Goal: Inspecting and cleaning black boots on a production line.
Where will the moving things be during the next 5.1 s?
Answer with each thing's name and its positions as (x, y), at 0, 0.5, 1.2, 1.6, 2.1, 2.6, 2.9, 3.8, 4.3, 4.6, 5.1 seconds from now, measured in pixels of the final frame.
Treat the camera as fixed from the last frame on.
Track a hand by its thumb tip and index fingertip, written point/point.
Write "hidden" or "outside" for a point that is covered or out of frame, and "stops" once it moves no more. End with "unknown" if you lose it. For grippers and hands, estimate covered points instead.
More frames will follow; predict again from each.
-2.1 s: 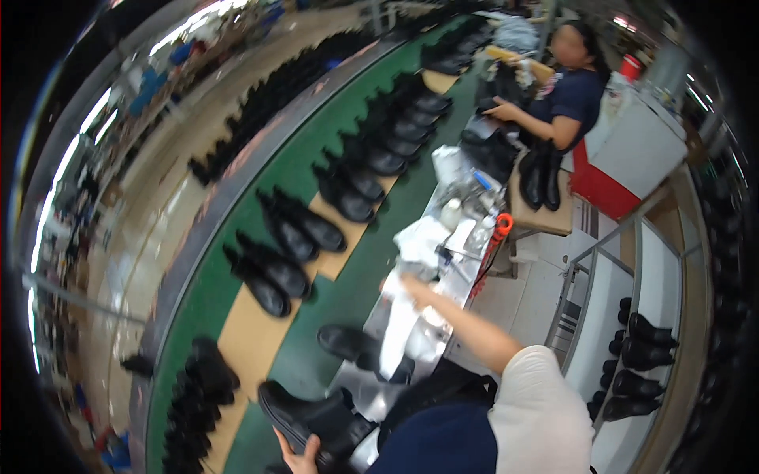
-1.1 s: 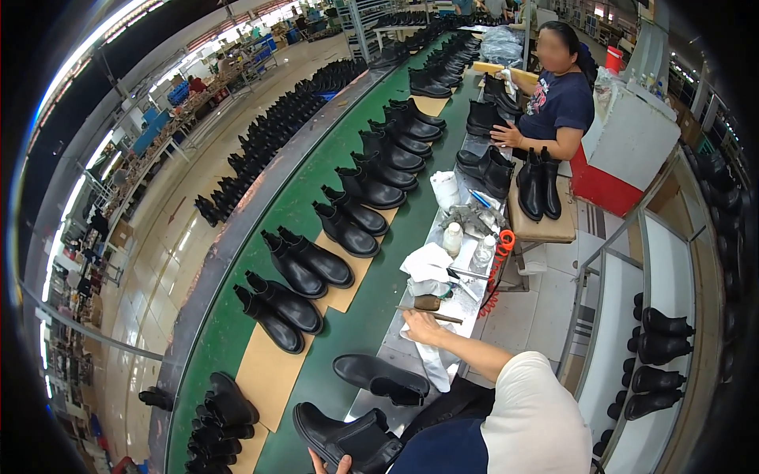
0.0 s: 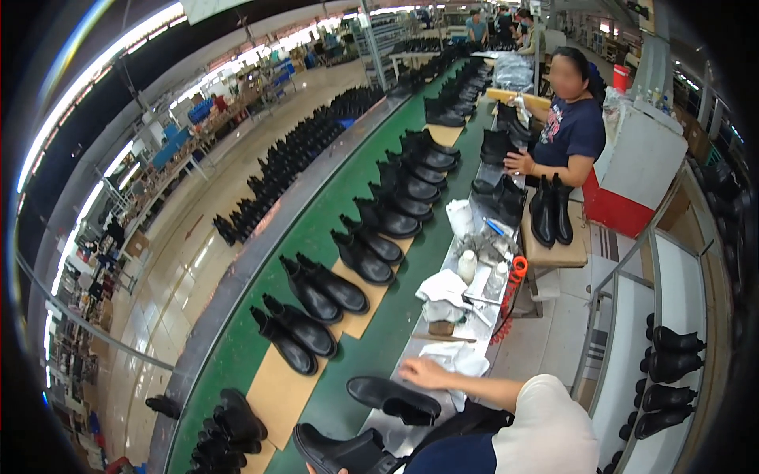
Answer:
black ankle boot: (342, 453) (350, 457) (353, 468) (337, 456) (330, 461) outside (327, 472) (346, 431) (335, 470) (340, 466) (334, 439)
black ankle boot: (394, 399) (391, 400) (396, 414) (387, 397) (368, 399) (384, 409) (384, 409) (359, 406) (374, 406) (381, 400) (359, 399)
white cleaning cloth: (455, 361) (455, 361) (455, 361) (455, 361) (455, 361) (454, 367) (448, 329) (422, 355) stops
left hand: outside/(319, 460) (353, 470)/(319, 458) outside/(319, 470) (354, 473)/(304, 455) outside/(305, 468) outside/(330, 464) outside/(326, 468) (327, 448)/(332, 434) (339, 463)/(345, 444) (334, 460)/(334, 443) (324, 451)/(325, 440)
right hand: (402, 376)/(403, 367) (385, 393)/(401, 389) (389, 404)/(399, 407) (386, 385)/(394, 385) (371, 385)/(378, 381) (457, 374)/(439, 358) (444, 334)/(433, 322) (362, 394)/(360, 379) (364, 388)/(356, 412) (365, 381)/(361, 402) (355, 376)/(365, 381)

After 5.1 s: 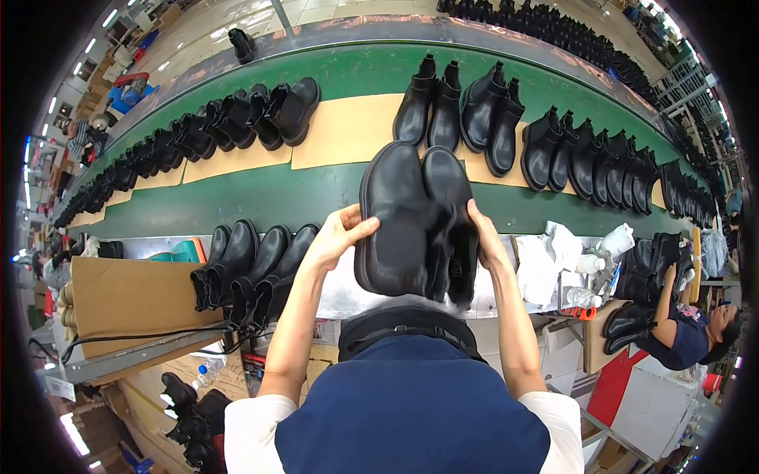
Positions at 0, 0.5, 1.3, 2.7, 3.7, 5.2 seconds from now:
black ankle boot: (394, 223) (385, 196) (368, 272) (350, 258) (387, 256) (387, 256)
black ankle boot: (451, 223) (430, 196) (462, 266) (448, 205) (456, 240) (473, 256)
white cleaning cloth: (536, 270) (536, 270) (536, 270) (536, 270) (547, 275) (578, 270)
left hand: (376, 221)/(380, 211) (360, 211)/(375, 221) (365, 236)/(383, 222) (353, 249)/(329, 239) (449, 284)/(481, 236) (470, 288)/(475, 237)
right hand: (472, 205)/(461, 215) (456, 202)/(434, 208) (468, 222)/(444, 226) (470, 220)/(444, 222) (514, 280)/(538, 261) (520, 263)/(524, 257)

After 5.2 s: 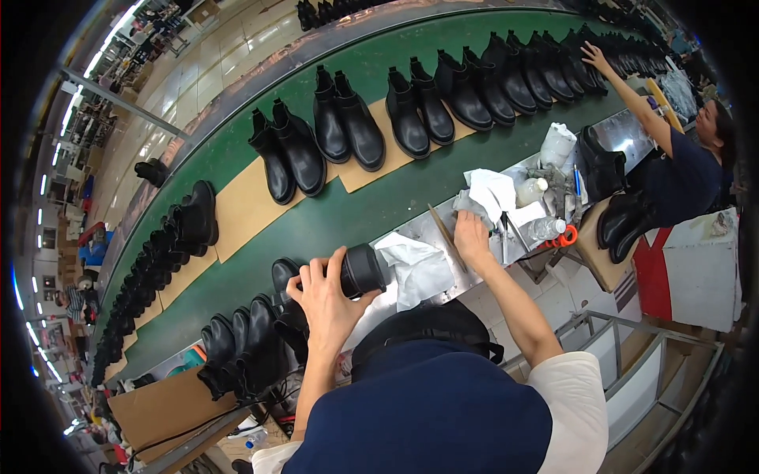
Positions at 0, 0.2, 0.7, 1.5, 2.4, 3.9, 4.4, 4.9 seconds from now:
white cleaning cloth: (415, 268) (415, 268) (415, 268) (415, 268) (415, 268) (415, 268) (415, 268) (426, 231)
brown rubber cleaning block: (464, 225) (399, 270) (417, 240) (381, 237) (389, 218) (400, 242) (434, 243) (429, 256)
left hand: (373, 299)/(343, 255) (372, 280)/(337, 248) (384, 274)/(350, 235) (387, 271)/(361, 238) (391, 270)/(366, 231) (396, 279)/(369, 237) (378, 275)/(351, 236) (347, 241)/(352, 241)
right hand: (456, 231)/(457, 223) (408, 266)/(410, 261) (428, 236)/(414, 213) (385, 233)/(389, 220) (396, 215)/(402, 206) (401, 225)/(407, 215) (434, 241)/(437, 235) (442, 246)/(450, 228)

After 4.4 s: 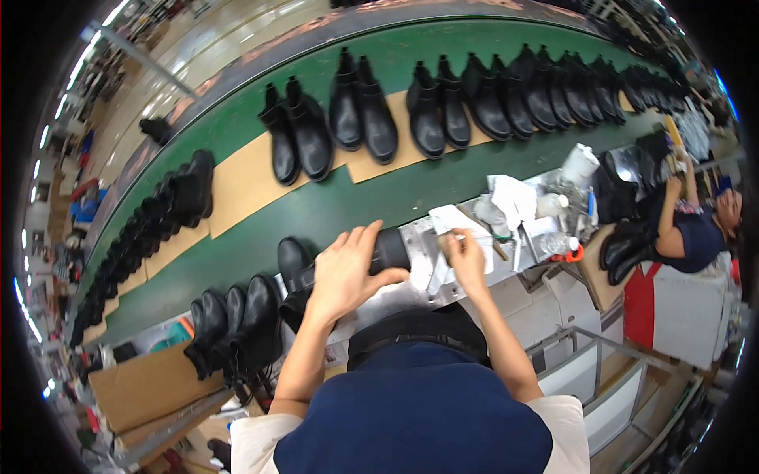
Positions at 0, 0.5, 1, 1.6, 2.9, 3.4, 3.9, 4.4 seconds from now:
black ankle boot: (365, 258) (368, 259) (365, 260) (377, 258) (390, 263) (390, 258) (385, 262) (371, 268)
white cleaning cloth: (460, 239) (461, 237) (457, 240) (476, 226) (540, 259) (538, 282) (527, 289) (484, 306)
left hand: (399, 272)/(374, 227) (370, 232)/(373, 232) (376, 230)/(370, 218) (392, 237)/(376, 206) (399, 234)/(395, 228) (407, 237)/(380, 204) (390, 234)/(366, 190) (391, 236)/(371, 191)
right hand: (449, 240)/(451, 235) (454, 246)/(463, 229) (478, 241)/(478, 230) (488, 219)/(490, 217) (548, 247)/(539, 239) (539, 261)/(533, 254) (529, 265)/(523, 261) (489, 268)/(481, 264)

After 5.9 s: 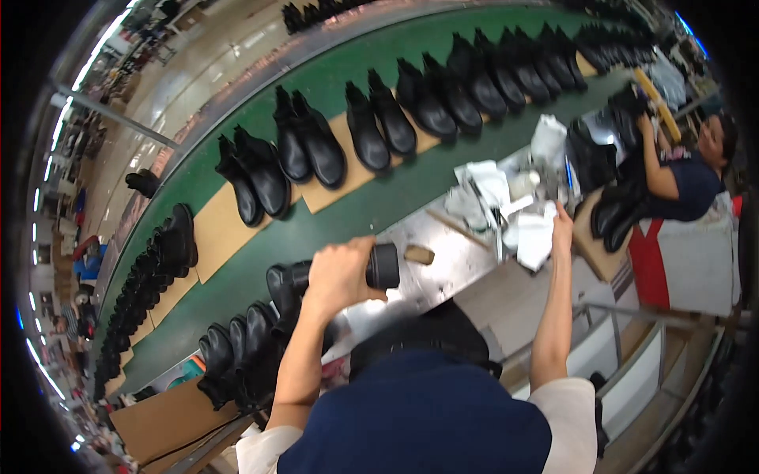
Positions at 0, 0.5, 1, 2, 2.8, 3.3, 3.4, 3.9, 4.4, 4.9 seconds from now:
black ankle boot: (350, 270) (348, 281) (353, 284) (347, 276) (345, 274) (347, 275) (346, 274) (343, 274) (334, 280) (342, 281)
white cleaning cloth: (534, 236) (422, 304) (425, 309) (410, 311) (396, 303) (426, 266) (428, 262) (437, 243) stops
brown rubber cleaning block: (419, 254) (413, 254) (418, 258) hidden (412, 235) hidden hidden hidden hidden hidden
left hand: (378, 298)/(368, 244) (381, 305)/(369, 263) (382, 310)/(375, 267) (378, 307)/(372, 266) (378, 301)/(369, 262) (383, 303)/(374, 263) (381, 302)/(372, 263) (381, 301)/(369, 259) (367, 303)/(357, 268) (378, 307)/(366, 267)
right hand: (545, 217)/(544, 199) (397, 277)/(387, 250) (395, 280)/(391, 259) (406, 272)/(389, 249) (398, 270)/(382, 243) (440, 217)/(426, 213) (433, 216)/(425, 207) (408, 264)/(399, 232) (418, 260)/(410, 237) (415, 268)/(416, 236)

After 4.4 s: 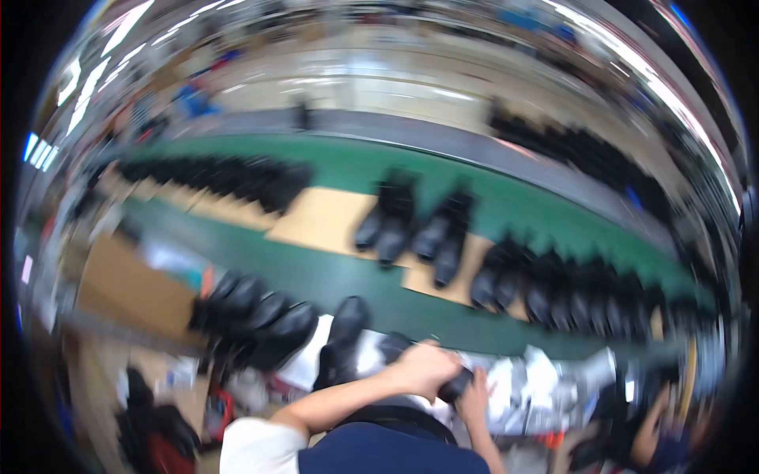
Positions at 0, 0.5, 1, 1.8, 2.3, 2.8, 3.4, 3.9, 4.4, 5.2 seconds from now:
black ankle boot: (427, 365) (426, 368) (428, 364) (439, 369) (432, 364) (430, 373) (418, 384) (419, 376) (436, 367) (422, 354)
spray gun with white-wrapped cup: (593, 380) (593, 380) (593, 380) (593, 380) (593, 380) (593, 380) hidden hidden hidden (537, 387)
left hand: (431, 398)/(450, 373) (430, 405)/(451, 375) (433, 401)/(453, 372) (438, 404)/(460, 378) (438, 393)/(458, 359) (439, 391)/(451, 363) (420, 401)/(421, 372) (408, 397)/(410, 373) (425, 375)/(428, 363) (412, 361)/(415, 350)
right hand: (460, 393)/(471, 375) (452, 396)/(475, 378) (468, 396)/(483, 382) (472, 417)/(489, 408) (487, 419)/(504, 412) (566, 410)/(573, 404) (575, 333)/(577, 321) (576, 384)/(579, 370) (559, 434)/(566, 419) (502, 435)/(505, 426)

